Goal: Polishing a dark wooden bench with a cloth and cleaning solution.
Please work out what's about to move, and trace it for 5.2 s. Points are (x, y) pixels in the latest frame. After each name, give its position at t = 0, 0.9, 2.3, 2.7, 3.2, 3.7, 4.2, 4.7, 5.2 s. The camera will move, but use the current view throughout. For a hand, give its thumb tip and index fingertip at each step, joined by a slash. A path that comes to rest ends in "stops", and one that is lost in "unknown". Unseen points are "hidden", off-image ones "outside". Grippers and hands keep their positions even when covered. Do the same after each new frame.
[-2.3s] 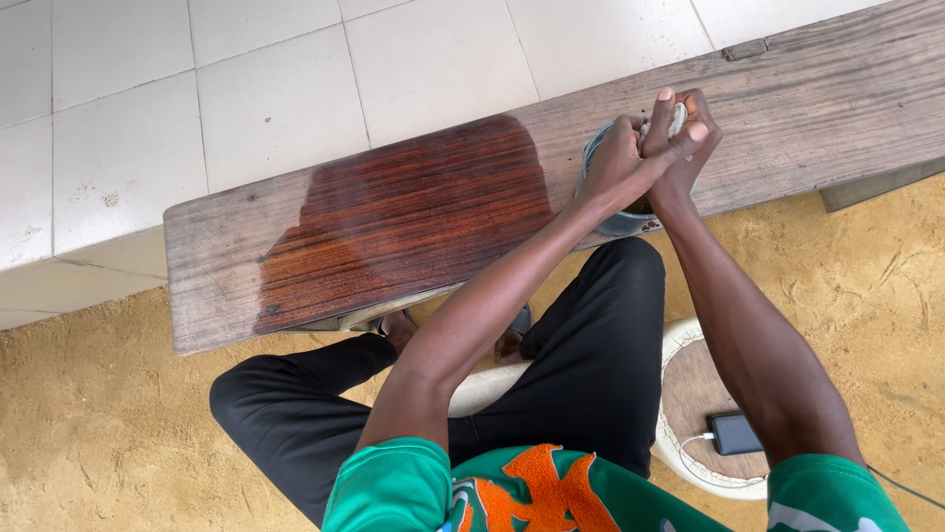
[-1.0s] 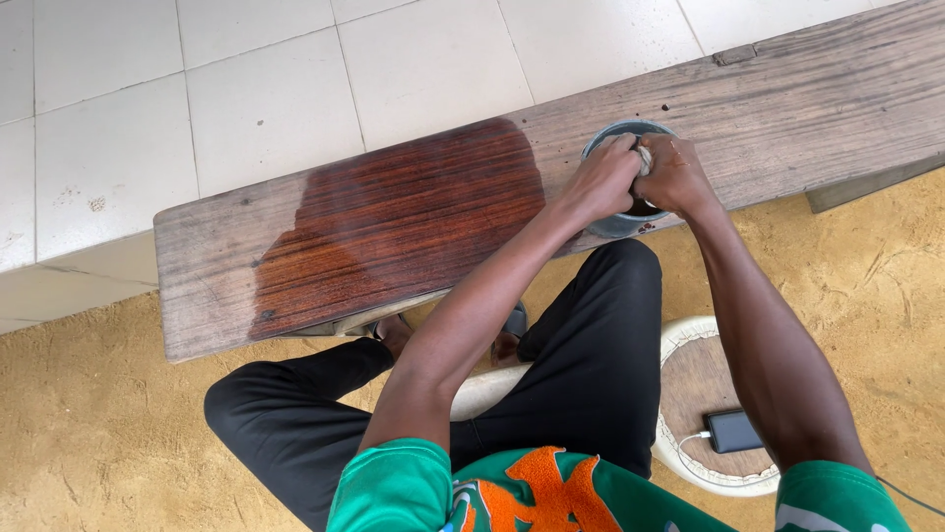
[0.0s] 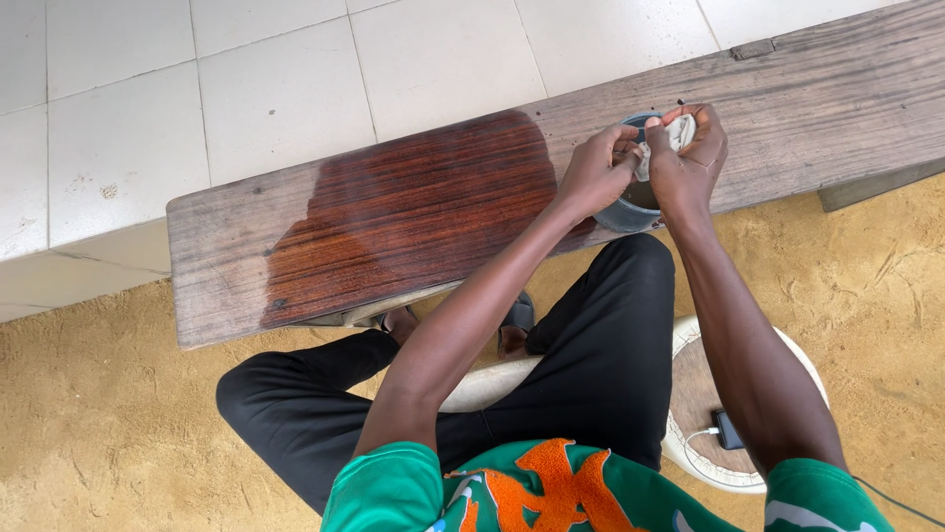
small white cloth: (667, 142) (459, 162) (277, 254) (267, 239) (285, 250) (288, 251) (306, 246) (309, 251) (299, 243)
left hand: (638, 154)/(638, 138) (465, 167)/(455, 144) (251, 254)/(265, 248) (245, 246)/(233, 233) (287, 255)/(277, 248) (314, 272)/(295, 256) (308, 265)/(302, 254) (308, 271)/(300, 255) (299, 259)/(292, 245)
right hand: (654, 122)/(668, 123) (457, 142)/(447, 126) (273, 224)/(270, 236) (271, 251)/(262, 217) (294, 251)/(282, 242) (315, 263)/(282, 245) (336, 255)/(314, 243) (329, 259)/(310, 249) (317, 250)/(304, 237)

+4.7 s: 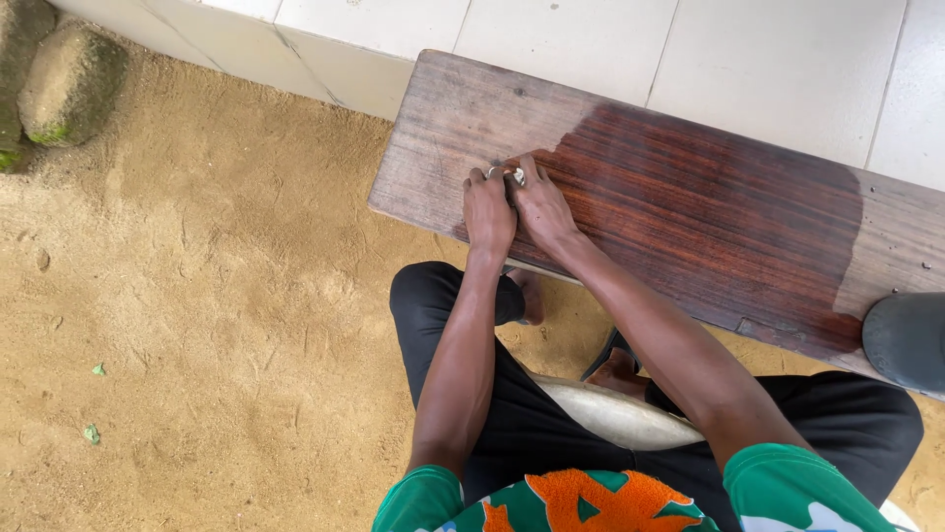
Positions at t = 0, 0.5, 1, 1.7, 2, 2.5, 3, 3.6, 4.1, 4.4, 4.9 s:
small white cloth: (509, 179) (505, 165) (500, 163) (502, 190) (502, 187) (506, 165) (504, 157) (515, 178) (515, 168) (519, 142) (520, 133)
left hand: (498, 200)/(499, 179) (498, 184)/(499, 164) (496, 171)/(492, 162) (494, 202)/(492, 186) (494, 205)/(495, 191) (495, 182)/(499, 166) (496, 171)/(500, 163) (508, 189)/(508, 180) (508, 181)/(510, 171) (516, 152)/(516, 146) (517, 142)/(518, 140)
right hand: (524, 198)/(511, 177) (516, 183)/(511, 160) (507, 178)/(499, 157) (513, 204)/(504, 185) (512, 201)/(504, 182) (514, 179)/(507, 159) (516, 177)/(509, 157) (526, 190)/(523, 177) (525, 182)/(522, 167) (529, 163)/(525, 141) (529, 154)/(525, 132)

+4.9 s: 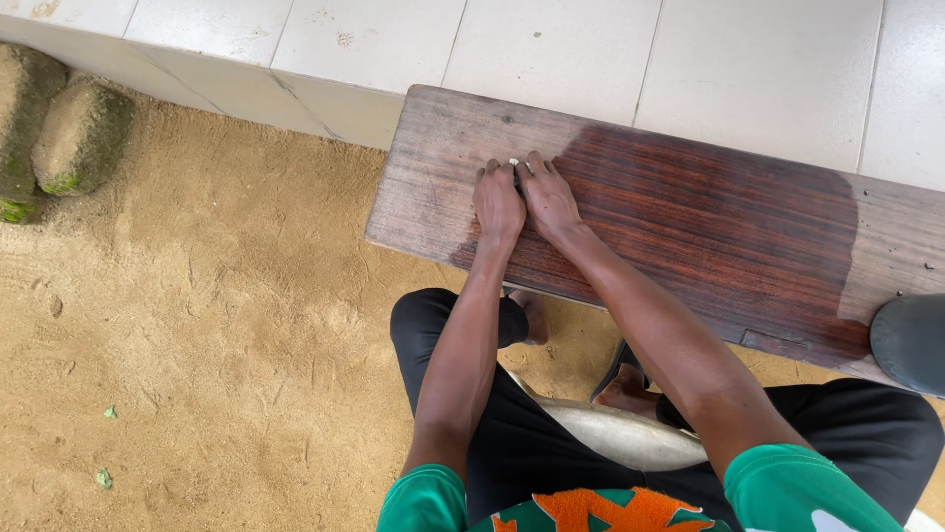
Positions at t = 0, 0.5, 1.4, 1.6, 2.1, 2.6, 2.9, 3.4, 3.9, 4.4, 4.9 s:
small white cloth: (515, 168) (521, 198) (519, 202) (516, 194) (513, 180) (508, 185) (500, 202) (489, 225) (486, 217) (482, 203) (480, 206)
left hand: (512, 178)/(513, 175) (512, 208)/(513, 205) (512, 212)/(510, 208) (514, 207)/(510, 199) (511, 192)/(507, 181) (507, 199)/(504, 190) (498, 210)/(493, 205) (486, 235)/(480, 230) (482, 223)/(477, 219) (478, 211)/(478, 207) (472, 209)/(470, 208)
right hand: (525, 189)/(520, 167) (528, 220)/(523, 196) (532, 217)/(522, 197) (530, 207)/(520, 188) (520, 189)/(514, 169) (521, 192)/(512, 176) (505, 217)/(499, 189) (503, 248)/(487, 220) (492, 236)/(482, 212) (488, 213)/(482, 195) (485, 223)/(478, 191)

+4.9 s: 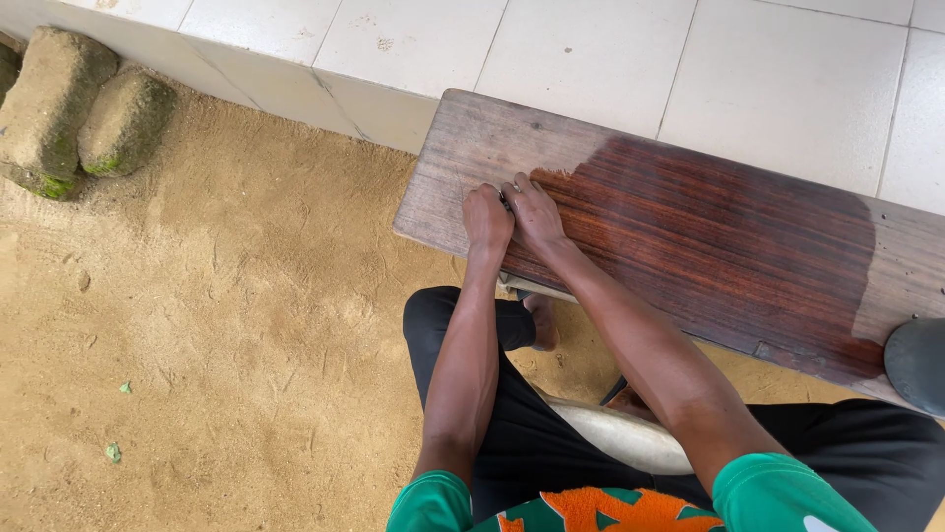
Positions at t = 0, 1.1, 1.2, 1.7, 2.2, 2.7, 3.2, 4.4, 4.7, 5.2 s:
small white cloth: (505, 199) (501, 233) (501, 229) (499, 208) (499, 215) (493, 260) (487, 285) (462, 253) (469, 260) (483, 269)
left hand: (497, 202)/(495, 201) (498, 236)/(491, 233) (497, 232)/(492, 231) (494, 213)/(492, 211) (494, 221)/(490, 216) (489, 266)/(489, 263) (492, 286)/(483, 279) (468, 264)/(458, 255) (474, 263)/(468, 257) (483, 268)/(480, 273)
right hand: (509, 216)/(504, 185) (511, 250)/(503, 227) (512, 245)/(502, 225) (511, 218)/(503, 199) (505, 229)/(500, 209) (499, 254)/(500, 251) (497, 283)/(493, 272) (473, 250)/(468, 241) (478, 261)/(471, 249) (497, 272)/(485, 256)

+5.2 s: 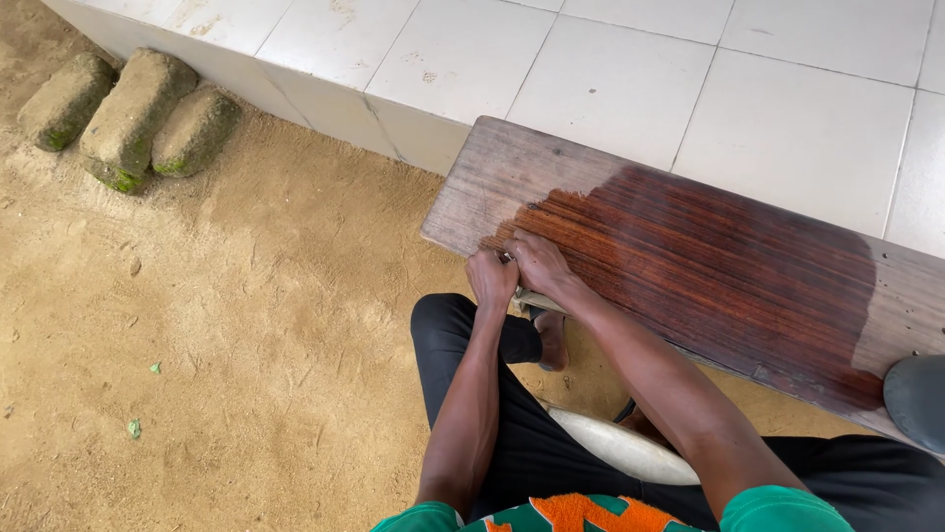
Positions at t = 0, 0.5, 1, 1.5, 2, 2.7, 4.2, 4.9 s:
small white cloth: (505, 257) (510, 245) (519, 211) (525, 202) (534, 223) (541, 222) (561, 219) (562, 209)
left hand: (505, 256)/(502, 261) (510, 244)/(506, 246) (521, 222)/(521, 213) (520, 210)/(517, 207) (535, 228)/(525, 227) (536, 234)/(538, 228) (560, 228)/(552, 227) (556, 219)/(557, 213)
right hand: (518, 260)/(508, 245) (522, 242)/(515, 229) (528, 210)/(527, 202) (532, 202)/(531, 194) (541, 230)/(540, 221) (550, 224)/(545, 213) (567, 228)/(566, 212) (569, 217)/(569, 202)

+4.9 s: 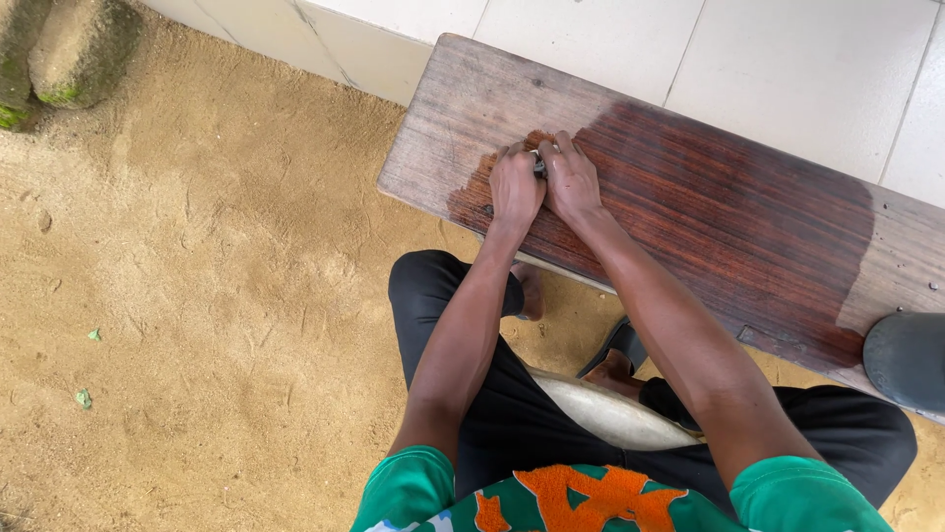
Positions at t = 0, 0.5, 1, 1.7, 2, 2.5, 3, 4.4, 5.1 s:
small white cloth: (537, 163) (532, 137) (531, 142) (542, 174) (542, 172) (542, 146) (541, 132) (551, 160) (556, 140)
left hand: (530, 174)/(531, 167) (528, 149)/(527, 143) (531, 155)/(532, 146) (530, 186)/(532, 176) (531, 183)/(533, 174) (533, 159)/(535, 144) (530, 143)/(533, 134) (543, 166)/(542, 157) (543, 158)/(547, 140)
right hand: (545, 172)/(545, 154) (542, 143)/(540, 130) (539, 149)/(536, 135) (543, 189)/(541, 157) (546, 183)/(541, 155) (553, 150)/(545, 131) (551, 139)/(545, 121) (564, 173)/(555, 142) (568, 145)/(559, 126)

